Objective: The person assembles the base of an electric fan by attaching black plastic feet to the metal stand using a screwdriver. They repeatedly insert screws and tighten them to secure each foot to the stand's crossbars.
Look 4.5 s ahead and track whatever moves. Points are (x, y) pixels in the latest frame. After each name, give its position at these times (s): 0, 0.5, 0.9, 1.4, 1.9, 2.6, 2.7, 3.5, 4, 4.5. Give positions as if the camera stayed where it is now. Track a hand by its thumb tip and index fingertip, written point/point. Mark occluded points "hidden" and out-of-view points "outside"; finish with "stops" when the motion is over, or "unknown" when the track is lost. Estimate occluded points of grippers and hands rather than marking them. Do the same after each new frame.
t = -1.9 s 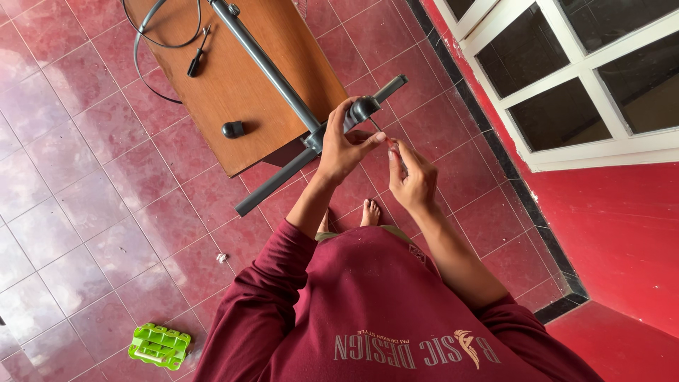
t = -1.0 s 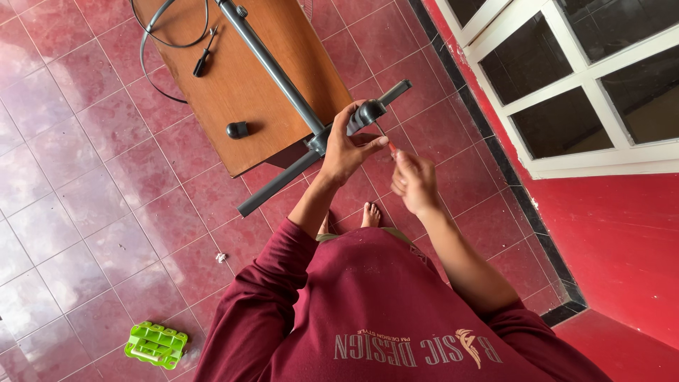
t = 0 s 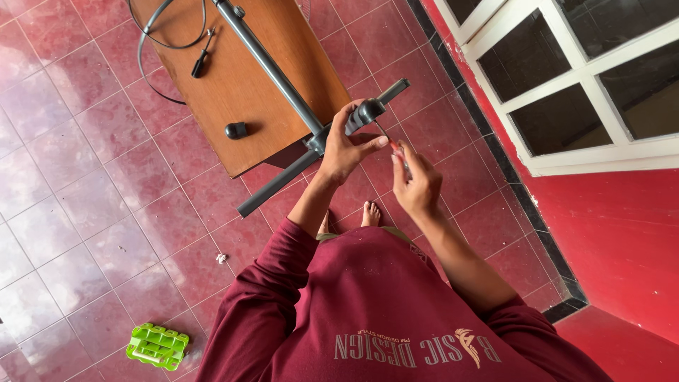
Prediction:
left hand: (383, 140)/(364, 101) (382, 133)/(365, 103) (380, 133)/(364, 104) (377, 135)/(363, 101) (382, 133)/(363, 98) (381, 134)/(363, 99) (382, 135)/(364, 101) (382, 135)/(363, 105) (379, 130)/(362, 100) (373, 130)/(358, 102)
right hand: (395, 154)/(398, 147) (397, 155)/(396, 140) (411, 147)/(385, 161) (394, 157)/(400, 144) (392, 153)/(387, 156) (416, 156)/(384, 164) (409, 155)/(384, 165) (406, 155)/(380, 158) (393, 155)/(397, 141) (404, 151)/(382, 160)

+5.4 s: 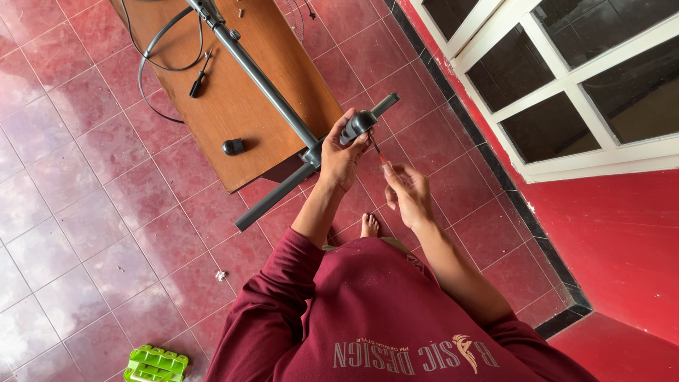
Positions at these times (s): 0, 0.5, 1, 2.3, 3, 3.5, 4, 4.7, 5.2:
screwdriver with clear and orange handle: (385, 163) (383, 165) (388, 175) (296, 169) (283, 162) (283, 160) (298, 187) (368, 190) (321, 169)
gray metal fan stand with cross base: (285, 109) (286, 110) (287, 110) (285, 126) stops
black plastic foot cap: (364, 120) (365, 121) (368, 119) (365, 164) stops
left hand: (365, 135)/(353, 110) (367, 136)/(354, 110) (374, 141)/(347, 109) (268, 188)/(261, 179) (270, 179)/(266, 170) (265, 190)/(265, 184) (287, 194)/(284, 176) (367, 192)/(375, 189) (321, 170)/(317, 156)
right hand: (388, 172)/(384, 175) (388, 172)/(380, 174) (385, 183)/(385, 180) (287, 178)/(291, 183) (272, 165)/(269, 166) (273, 167)/(271, 166) (285, 194)/(280, 190) (366, 200)/(366, 199) (385, 173)/(395, 153)

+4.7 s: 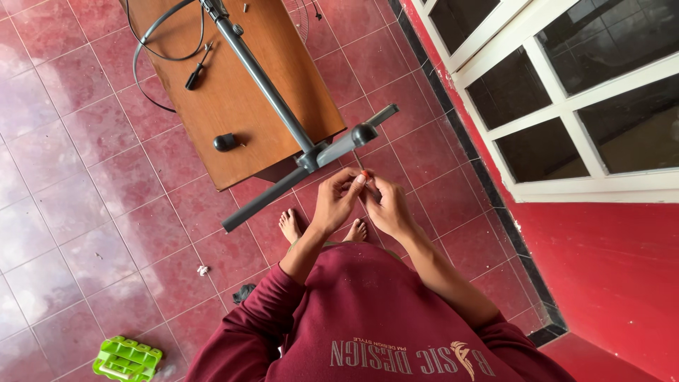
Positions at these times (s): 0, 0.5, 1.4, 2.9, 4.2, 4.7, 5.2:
screwdriver with clear and orange handle: (365, 176) (320, 151) (349, 134) (350, 136) (315, 184) (301, 205) (228, 213)
gray metal fan stand with cross base: (283, 110) (283, 110) (297, 127) (296, 126) (303, 124) (309, 112) (284, 108)
black plastic foot cap: (363, 134) (363, 134) (375, 148) (377, 152) (364, 162) (334, 179) (274, 177)
left hand: (365, 176)/(372, 176) (321, 152)/(318, 139) (373, 158)/(360, 138) (371, 158)/(363, 139) (343, 178)/(340, 176) (347, 212)/(323, 196) (252, 209)/(249, 203)
right hand: (362, 186)/(362, 185) (383, 160)/(393, 141) (373, 154)/(363, 136) (379, 148)/(365, 138) (364, 163)/(355, 143) (335, 183)/(328, 161) (277, 182)/(274, 165)

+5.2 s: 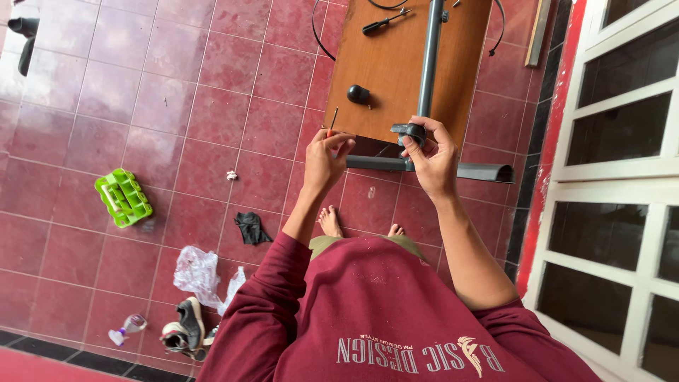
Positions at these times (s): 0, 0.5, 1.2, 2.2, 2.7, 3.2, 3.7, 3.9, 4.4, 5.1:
screwdriver with clear and orange handle: (330, 131) (335, 89) (345, 86) (495, 145) (509, 169) (478, 177) (493, 180) (495, 181) (476, 184) hidden
gray metal fan stand with cross base: (428, 85) (428, 85) (428, 85) (440, 73) (429, 85) (437, 93) (427, 99) (431, 98) (439, 97) (426, 101)
black plastic foot cap: (410, 133) (385, 94) (365, 101) (402, 92) stops
left hand: (350, 143)/(352, 136) (342, 106)/(347, 93) (347, 107)/(357, 90) (442, 135)/(444, 116) (478, 163)/(470, 137) (439, 152)/(432, 145) (400, 166)/(389, 154) (388, 162)/(377, 150) (386, 175)/(378, 181) (432, 161)/(439, 154)
right hand: (404, 138)/(412, 123) (383, 99)/(392, 91) (369, 108)/(378, 94) (497, 134)/(480, 134) (508, 152)/(504, 154) (473, 162)/(479, 169) (490, 159)/(496, 163) (492, 160)/(502, 162) (463, 169)/(482, 158) (424, 170)/(448, 156)

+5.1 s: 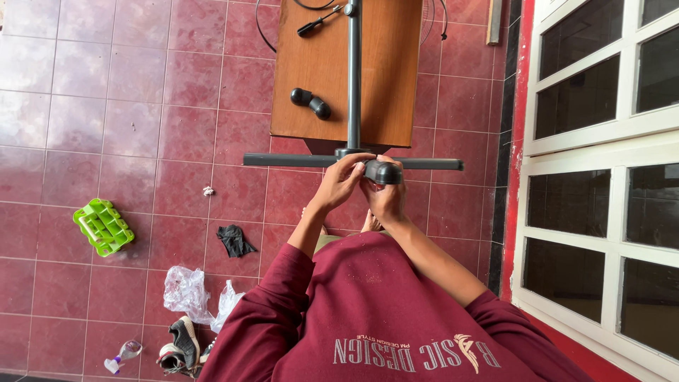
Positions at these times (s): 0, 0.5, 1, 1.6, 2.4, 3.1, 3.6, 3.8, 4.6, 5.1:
screwdriver with clear and orange handle: hidden hidden (395, 196) (410, 165) (435, 162) (402, 142) (398, 149) (398, 148) stops
gray metal fan stand with cross base: (353, 103) (364, 105) (375, 97) (391, 53) (389, 28) (396, 13) (402, 22) (401, 23) (394, 21) (388, 19)
left hand: (364, 164)/(372, 156) (353, 164)/(363, 159) (348, 157)/(372, 135) (358, 112)/(384, 84) (357, 88)/(370, 59) (397, 84)/(407, 83) (403, 98)/(425, 95) (400, 99)/(421, 95) (395, 97)/(418, 93) (395, 89)/(413, 98)
right hand: (361, 174)/(380, 157) (353, 180)/(367, 159) (369, 196)/(394, 169) (399, 166)/(406, 153) (430, 152)/(424, 148) (396, 143)/(398, 147) (396, 152)/(396, 148) (397, 149)/(394, 145) (398, 150)/(389, 145) (399, 152)/(379, 154)

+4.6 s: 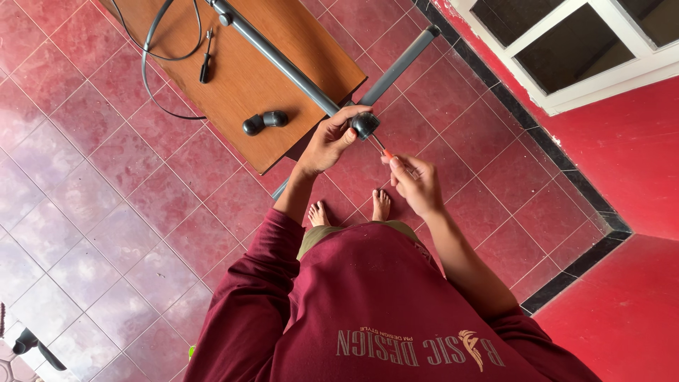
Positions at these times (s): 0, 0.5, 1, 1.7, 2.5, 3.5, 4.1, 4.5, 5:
gray metal fan stand with cross base: (302, 84) (296, 86) (295, 82) (293, 79) (292, 81) (290, 85) (287, 86) stops
left hand: (357, 134)/(370, 111) (352, 128)/(369, 116) (352, 129)/(368, 116) (365, 153)/(360, 111) (367, 144)/(359, 111) (338, 123)/(358, 113) (346, 130)/(363, 121) stops
right hand: (395, 160)/(384, 161) (396, 158)/(383, 174) (385, 164)/(384, 157) (398, 172)/(390, 160) (390, 165)/(370, 162) (396, 163)/(383, 172) (393, 165)/(386, 169) (403, 157)/(377, 169) (398, 162)/(382, 166)

